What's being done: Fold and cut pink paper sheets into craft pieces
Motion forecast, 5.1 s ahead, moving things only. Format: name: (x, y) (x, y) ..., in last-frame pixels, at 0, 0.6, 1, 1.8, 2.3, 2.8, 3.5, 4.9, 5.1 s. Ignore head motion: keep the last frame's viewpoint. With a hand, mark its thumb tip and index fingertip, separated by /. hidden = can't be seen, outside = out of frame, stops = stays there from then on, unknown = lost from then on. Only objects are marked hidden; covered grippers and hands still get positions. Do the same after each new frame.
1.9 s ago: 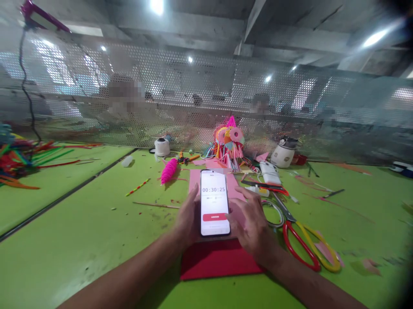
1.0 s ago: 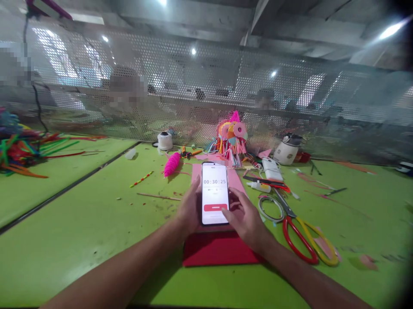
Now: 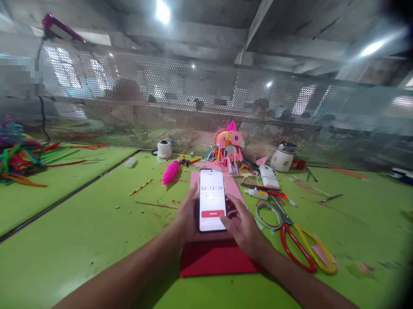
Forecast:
smartphone: (212, 201) (199, 185) hidden hidden hidden (188, 159) stops
pack of colored paper: (216, 238) (216, 238) (216, 238) (216, 238) (216, 238) (216, 238) (216, 238) (216, 238) (235, 206)
left hand: (200, 184)/(220, 189) (193, 174)/(201, 176) unknown
right hand: (223, 217)/(224, 196) (224, 213)/(222, 196) (224, 214)/(219, 205) unknown

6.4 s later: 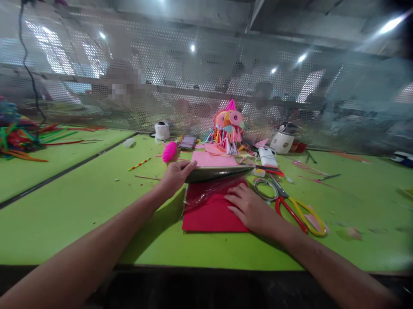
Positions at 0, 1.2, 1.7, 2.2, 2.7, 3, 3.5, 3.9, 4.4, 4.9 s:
pack of colored paper: (216, 176) (217, 183) (214, 183) (216, 180) (221, 180) (223, 178) (225, 181) (228, 178) (230, 180) (229, 182)
pink paper sheet: (214, 160) (216, 172) (214, 176) (220, 164) hidden hidden hidden hidden hidden hidden
left hand: (197, 163)/(189, 174) (198, 191)/(209, 184) (182, 195)/(194, 177) (192, 180)/(197, 167) (181, 185)/(191, 182) (188, 190)/(194, 178) (194, 173)/(195, 170) (203, 180)/(204, 169) (205, 172)/(203, 173) (204, 172)/(204, 175)
right hand: (230, 205)/(222, 197) (230, 204)/(226, 207) (231, 205)/(227, 195) (240, 186)/(238, 194) (244, 181)/(239, 185) (246, 177)/(241, 174) (246, 178)/(241, 175) (246, 179)/(241, 176) (243, 180)/(239, 180) (243, 181)/(238, 181)

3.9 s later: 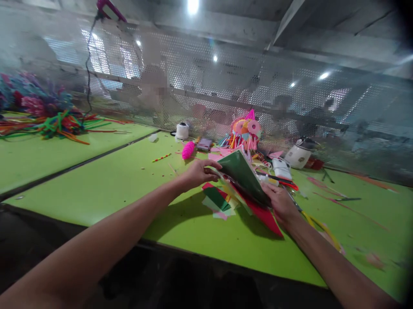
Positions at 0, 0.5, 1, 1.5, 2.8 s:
pack of colored paper: (241, 182) (242, 184) (242, 185) (237, 186) (223, 199)
pink paper sheet: hidden hidden hidden (236, 178) (228, 180)
left hand: (220, 178)/(222, 169) (222, 172)/(220, 173) (222, 171)/(221, 174) (217, 171)/(212, 180) (207, 172)/(202, 174)
right hand: (260, 185)/(255, 181) (258, 185)/(253, 185) (257, 186)/(251, 186) (257, 185)/(250, 188) (236, 203)/(232, 206)

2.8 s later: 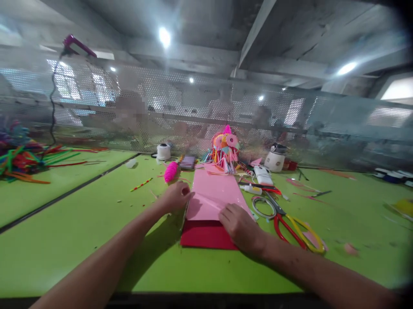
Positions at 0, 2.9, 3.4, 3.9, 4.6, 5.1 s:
pack of colored paper: (213, 219) (209, 205) (218, 236) stops
pink paper sheet: (214, 197) (244, 213) (221, 167) (205, 172) (211, 206) (206, 206)
left hand: (193, 193)/(188, 196) (217, 238)/(206, 246) (195, 201)/(210, 185) (188, 175)/(189, 172) (180, 180)/(181, 180) (211, 220)/(214, 211)
right hand: (226, 220)/(222, 224) (261, 178)/(260, 185) (245, 152)/(247, 150) (245, 153)/(243, 157) (252, 218)/(247, 220) (242, 220)/(240, 224)

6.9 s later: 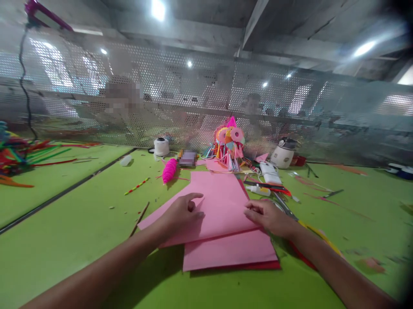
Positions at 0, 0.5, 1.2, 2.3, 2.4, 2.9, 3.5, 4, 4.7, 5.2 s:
pink paper sheet: (208, 215) (208, 214) (208, 214) (206, 212) (205, 210) (205, 207) (200, 208) (199, 226) (203, 238) (200, 241)
left hand: (203, 213)/(203, 196) (203, 206)/(204, 204) (202, 208)/(202, 212) (199, 203)/(199, 203) (202, 199)/(205, 191) (212, 196)/(207, 186) (212, 197)/(208, 190) (219, 192)/(210, 192) (217, 203)/(207, 199) (217, 206)/(212, 204)
right hand: (243, 212)/(246, 218) (245, 212)/(240, 211) (247, 214)/(243, 215) (220, 208)/(225, 202) (219, 208)/(224, 200) (219, 208)/(224, 200) (219, 208)/(221, 197) (225, 195)/(222, 196) (234, 207)/(244, 213) (233, 208)/(242, 214)

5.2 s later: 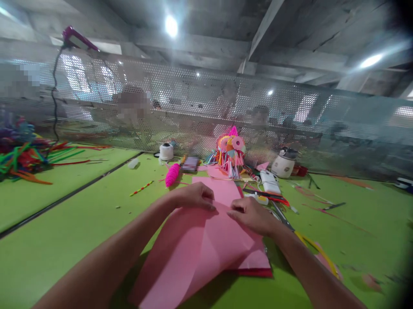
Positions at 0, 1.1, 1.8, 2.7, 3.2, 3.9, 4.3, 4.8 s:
pink paper sheet: (197, 243) (212, 218) (213, 208) (213, 207) (212, 207) (213, 205) (211, 208) (215, 207)
left hand: (214, 211)/(210, 208) (213, 188)/(204, 193) (210, 186)/(205, 190) (210, 182)/(206, 187) (213, 184)/(202, 189) (211, 186)/(201, 190) (210, 184)/(200, 189) (212, 185)/(207, 189)
right hand: (230, 214)/(238, 220) (264, 187)/(260, 176) (266, 181)/(266, 162) (258, 179)/(252, 178) (253, 180)/(253, 183) (258, 179)/(257, 182) (256, 180)/(258, 187) (268, 174)/(264, 175)

